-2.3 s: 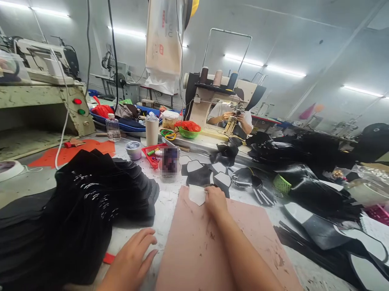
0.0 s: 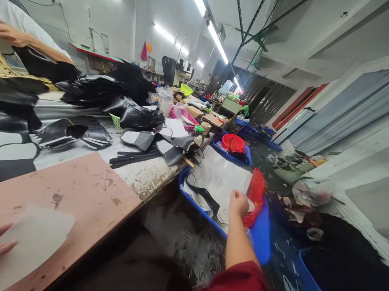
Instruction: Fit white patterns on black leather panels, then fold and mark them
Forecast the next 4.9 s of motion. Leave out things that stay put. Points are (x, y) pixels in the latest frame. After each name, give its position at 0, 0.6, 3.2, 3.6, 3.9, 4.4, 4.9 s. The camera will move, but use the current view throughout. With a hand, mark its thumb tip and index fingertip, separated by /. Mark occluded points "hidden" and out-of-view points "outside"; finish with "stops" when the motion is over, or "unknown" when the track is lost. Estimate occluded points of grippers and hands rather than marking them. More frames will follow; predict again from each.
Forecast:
rounded white pattern piece: hidden (22, 272) hidden outside stops
tapered white pattern piece: (236, 195) (158, 191) (130, 197) (119, 202) (76, 240) (77, 229) (77, 230)
right hand: (231, 190)/(234, 188) (153, 197)/(154, 191) (107, 206)/(115, 198) (102, 204)/(110, 197) (68, 230)/(67, 225) (74, 218)/(62, 220) (75, 218)/(63, 224)

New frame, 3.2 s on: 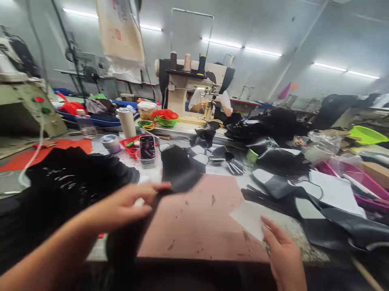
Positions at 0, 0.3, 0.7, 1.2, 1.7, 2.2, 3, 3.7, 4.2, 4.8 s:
black leather panel: hidden (193, 234) (190, 235) (190, 235) (190, 235) (190, 235) (203, 213) stops
rounded white pattern piece: hidden (157, 177) (157, 177) (157, 177) (157, 177) (157, 177) (166, 180) (176, 247) (175, 237) (177, 236)
tapered white pattern piece: (250, 219) (243, 214) (215, 214) (214, 206) (213, 206) (212, 204) (216, 187) stops
right hand: (258, 222)/(257, 216) (256, 218)/(254, 213) (226, 214)/(222, 209) (225, 206)/(219, 202) (224, 206)/(218, 205) (212, 211)/(208, 206) (198, 198)/(198, 199) (185, 252)/(181, 247) (183, 242)/(179, 238) (183, 241)/(180, 226)

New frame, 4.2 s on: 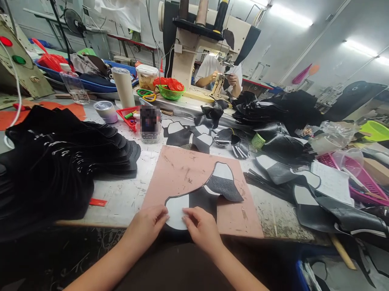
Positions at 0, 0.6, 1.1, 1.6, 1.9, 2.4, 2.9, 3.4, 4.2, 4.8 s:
black leather panel: (210, 192) (210, 192) (212, 194) (207, 188) (204, 182) (182, 171) stops
rounded white pattern piece: (177, 212) (178, 211) (177, 209) (149, 165) stops
black zipper: hidden hidden hidden hidden hidden hidden (265, 179) (263, 175) (357, 186) (280, 193)
left hand: (167, 215)/(167, 220) (168, 213)/(169, 216) (167, 211)/(169, 207) (219, 214)/(221, 195) (202, 198)/(209, 194) (242, 180)/(243, 180) (264, 192)/(263, 191) (268, 193)/(263, 184) (271, 188)/(266, 181) (275, 183)/(262, 191)
right hand: (186, 217)/(181, 212) (185, 215)/(182, 202) (202, 226)/(201, 212) (225, 191)/(223, 181) (246, 192)/(242, 186) (274, 187)/(268, 182) (275, 183)/(270, 181) (272, 177)/(268, 179) (355, 183)/(345, 181) (302, 201)/(298, 197)

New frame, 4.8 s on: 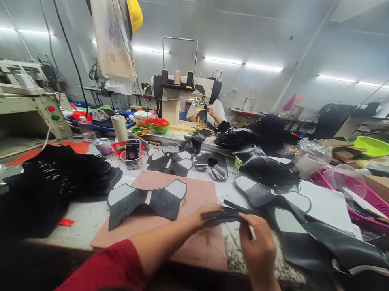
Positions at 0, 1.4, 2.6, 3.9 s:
black leather panel: (148, 198) (148, 198) (159, 181) (168, 202)
black zipper: (228, 215) (161, 240) (155, 234) (151, 236)
left hand: (225, 205)/(225, 216) (127, 226)/(129, 227) (155, 185)/(156, 189) (167, 198)/(166, 190)
right hand: (243, 223)/(239, 218) (157, 249)/(152, 239) (157, 233)/(155, 226) (166, 215)/(168, 210)

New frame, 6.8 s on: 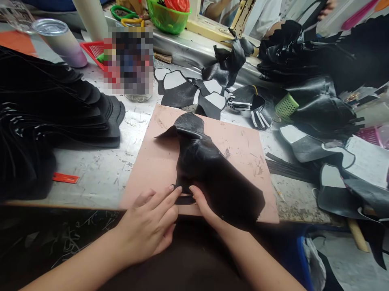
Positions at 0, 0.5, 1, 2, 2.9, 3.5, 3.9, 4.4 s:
black leather panel: (204, 162) (205, 160) (205, 162) (203, 159) (201, 155) (206, 162) (204, 170) (206, 172)
black zipper: (185, 198) (195, 198) (219, 199) (211, 206) (216, 197) (211, 212) (198, 223) (207, 231)
left hand: (172, 218)/(175, 213) (181, 218)/(183, 201) (193, 212)/(190, 193) (196, 216)/(200, 194) (198, 213)/(206, 193) (212, 223)/(211, 219) (203, 206)/(194, 192) (211, 212)/(200, 193)

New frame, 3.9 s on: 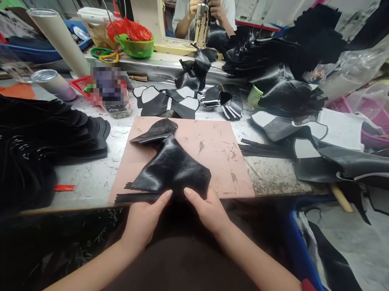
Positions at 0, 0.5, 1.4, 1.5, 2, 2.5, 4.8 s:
black zipper: (155, 197) (158, 200) (153, 204) (153, 204) (153, 204) (152, 202) (152, 206)
left hand: (171, 190)/(167, 182) (175, 193)/(172, 182) (178, 191)/(175, 186) (178, 192)/(175, 188) (180, 196)/(173, 187) (182, 198)/(178, 191) (186, 202)/(179, 195)
right hand: (186, 188)/(181, 181) (188, 190)/(185, 178) (191, 191)/(187, 189) (191, 190)/(187, 191) (192, 192)/(191, 197) (191, 193)/(191, 198) (201, 205)/(211, 196)

